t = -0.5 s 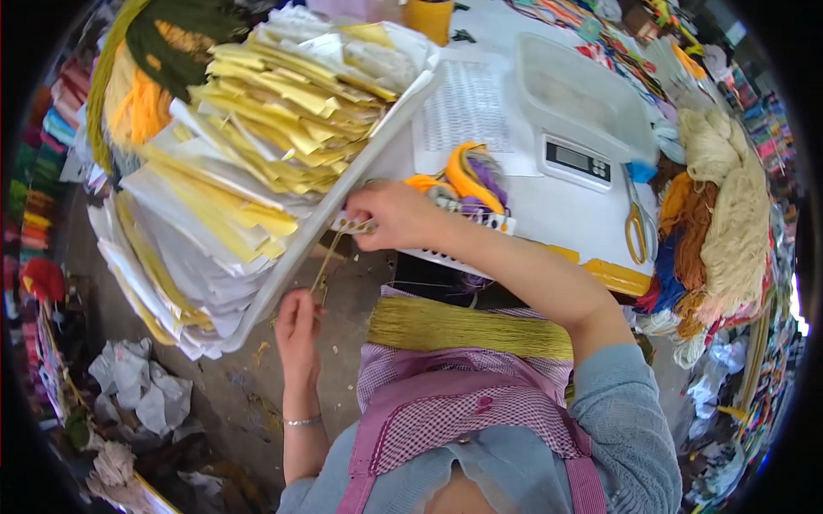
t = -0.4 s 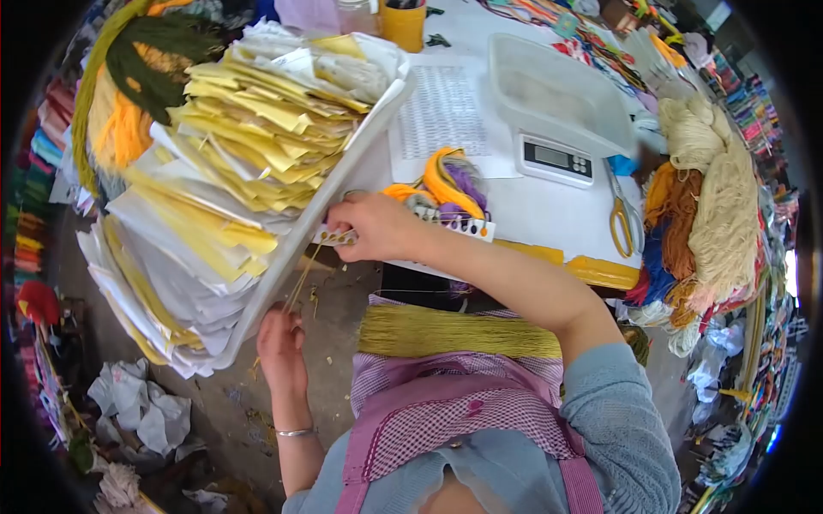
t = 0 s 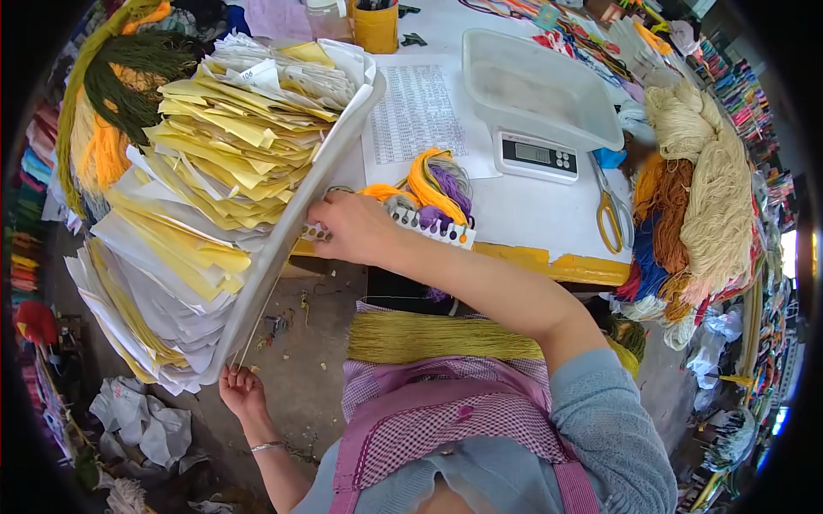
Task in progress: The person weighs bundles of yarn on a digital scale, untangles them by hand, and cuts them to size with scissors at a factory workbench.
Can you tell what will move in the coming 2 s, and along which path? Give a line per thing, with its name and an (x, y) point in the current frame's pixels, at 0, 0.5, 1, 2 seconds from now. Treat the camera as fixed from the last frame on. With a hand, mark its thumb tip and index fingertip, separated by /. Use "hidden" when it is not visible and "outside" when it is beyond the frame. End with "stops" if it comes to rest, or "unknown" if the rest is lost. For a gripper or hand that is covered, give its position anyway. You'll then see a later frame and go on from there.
white and purple thread organizer card: (391, 233) (393, 229) (413, 220) (406, 238)
olive-yellow thread strand: (261, 312) (272, 307) (284, 299) (314, 239)
left hand: (221, 367)/(226, 379) (221, 364)/(231, 368) (242, 366)/(250, 363) (311, 250)/(310, 250)
right hand: (324, 243)/(319, 221) (321, 244)/(319, 227) (343, 244)/(344, 225) (620, 243)/(630, 230)

